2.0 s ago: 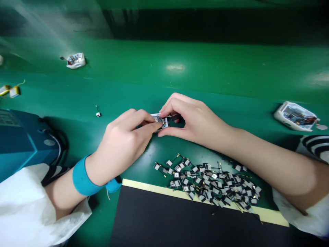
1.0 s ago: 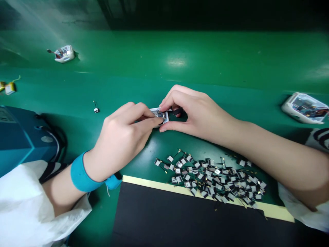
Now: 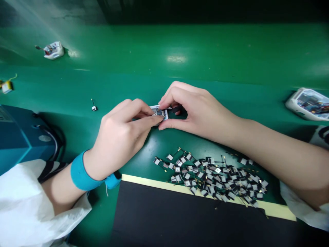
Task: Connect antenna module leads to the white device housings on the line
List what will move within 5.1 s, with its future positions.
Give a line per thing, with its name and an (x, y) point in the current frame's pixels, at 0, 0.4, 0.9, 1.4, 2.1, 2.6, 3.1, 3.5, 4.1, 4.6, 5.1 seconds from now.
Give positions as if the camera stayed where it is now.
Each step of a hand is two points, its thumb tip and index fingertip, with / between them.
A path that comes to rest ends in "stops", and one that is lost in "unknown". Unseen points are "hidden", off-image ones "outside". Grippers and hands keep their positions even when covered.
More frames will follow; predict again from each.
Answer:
black plastic pry tool: (176, 109) (178, 109) (199, 81) (181, 103) (168, 111) (168, 112) (168, 107) hidden hidden hidden hidden
left hand: (158, 121)/(163, 122) (158, 122)/(163, 121) (156, 122)/(164, 120) (151, 120)/(161, 122) (154, 121)/(159, 123) (154, 121)/(158, 124) (154, 121)/(155, 123) (153, 126)/(164, 112) (133, 128)/(164, 103) (145, 137)/(172, 116) unknown
right hand: (158, 127)/(162, 112) (161, 119)/(161, 111) (185, 85)/(176, 91) (169, 111)/(161, 110) (159, 116)/(155, 121) (158, 117)/(159, 123) (156, 115)/(160, 122) unknown

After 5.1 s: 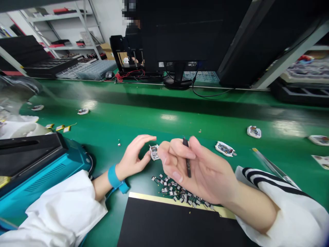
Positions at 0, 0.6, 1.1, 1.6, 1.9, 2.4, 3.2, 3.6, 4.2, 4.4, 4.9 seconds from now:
black plastic pry tool: (188, 158) (204, 164) (201, 163) (200, 163) (199, 164) (203, 162) (211, 159) (206, 156) (193, 158) (193, 162) (195, 166)

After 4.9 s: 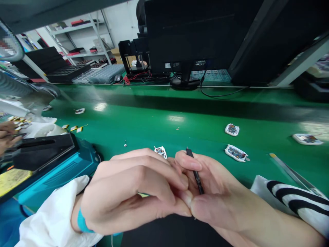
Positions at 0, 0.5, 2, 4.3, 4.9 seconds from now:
black plastic pry tool: (195, 172) (195, 173) (250, 191) hidden hidden

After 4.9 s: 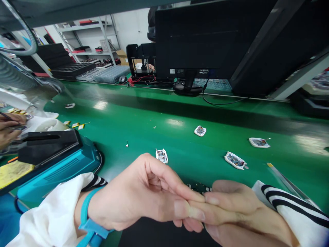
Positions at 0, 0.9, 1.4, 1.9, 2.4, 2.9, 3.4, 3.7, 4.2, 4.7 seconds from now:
black plastic pry tool: hidden hidden hidden hidden (177, 154) (169, 154) (174, 156) (177, 152) hidden hidden
left hand: (195, 212)/(204, 195) (181, 159)/(185, 148) (168, 135)/(176, 132) (164, 133)/(166, 133) (146, 149)/(149, 141) (159, 161)/(161, 156) (159, 166)/(165, 153) (158, 163)/(158, 145) (163, 161)/(164, 142) (163, 162)/(163, 143)
right hand: (202, 217)/(178, 210) (189, 185)/(180, 186) (168, 159)/(163, 147) (159, 156)/(156, 141) (171, 161)/(170, 153) (159, 168)/(167, 158) (166, 163)/(174, 160) (167, 151)/(176, 157) (166, 156)/(167, 156) (164, 152)/(166, 153)

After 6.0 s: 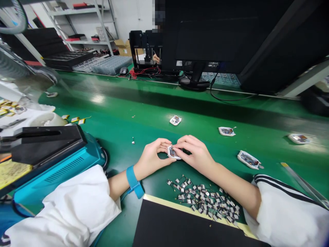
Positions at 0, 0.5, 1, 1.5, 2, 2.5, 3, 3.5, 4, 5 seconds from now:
white device housing: (174, 152) (173, 153) (156, 116) (129, 113) stops
white device housing: (175, 120) (175, 120) (175, 120) (173, 138) (177, 153) (175, 140) (182, 139) (183, 143) (182, 146) (181, 143)
black plastic pry tool: hidden hidden hidden (180, 132) (184, 143) (180, 151) (180, 150) (181, 150) (181, 150) (187, 145)
small square antenna module with lead: (170, 183) (170, 183) (170, 183) (170, 183) (172, 183) (171, 153) (171, 153) (171, 152) (171, 152) hidden
left hand: (177, 161)/(171, 145) (175, 162)/(170, 145) (161, 121)/(156, 112) (169, 189)/(171, 188) (168, 185)/(171, 183) (172, 154)/(173, 154) (170, 154)/(173, 153) (172, 154)/(173, 154) stops
right hand: (176, 149)/(173, 149) (171, 150)/(175, 151) (177, 121)/(169, 109) (173, 141)/(173, 133) (177, 144)/(176, 146) (172, 158)/(168, 147) (172, 157)/(167, 146) (173, 157)/(168, 147) (173, 157)/(169, 148) (184, 146)/(177, 144)

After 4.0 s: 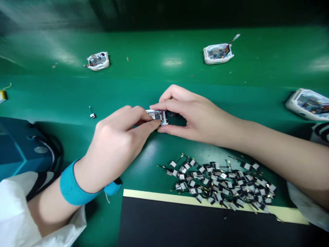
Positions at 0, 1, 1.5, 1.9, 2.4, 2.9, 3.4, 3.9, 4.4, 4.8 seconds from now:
black plastic pry tool: (174, 115) (184, 102) (182, 109) (170, 116) (166, 118) (170, 118) (194, 103) hidden hidden hidden
left hand: (156, 127)/(158, 127) (158, 127)/(159, 127) (150, 126)/(157, 126) (149, 126)/(153, 128) (152, 126)/(150, 130) (152, 126)/(153, 127) (149, 135)/(161, 92) (154, 132)/(146, 84) (159, 140)/(149, 90) (157, 137)/(146, 93)
right hand: (159, 130)/(151, 116) (178, 106)/(165, 104) (169, 119)/(164, 116) (161, 127)/(160, 124) (153, 126)/(157, 126) (153, 123)/(157, 126) (176, 109)/(176, 111) (156, 117)/(158, 117) (154, 118)/(149, 121) (153, 114)/(152, 117)

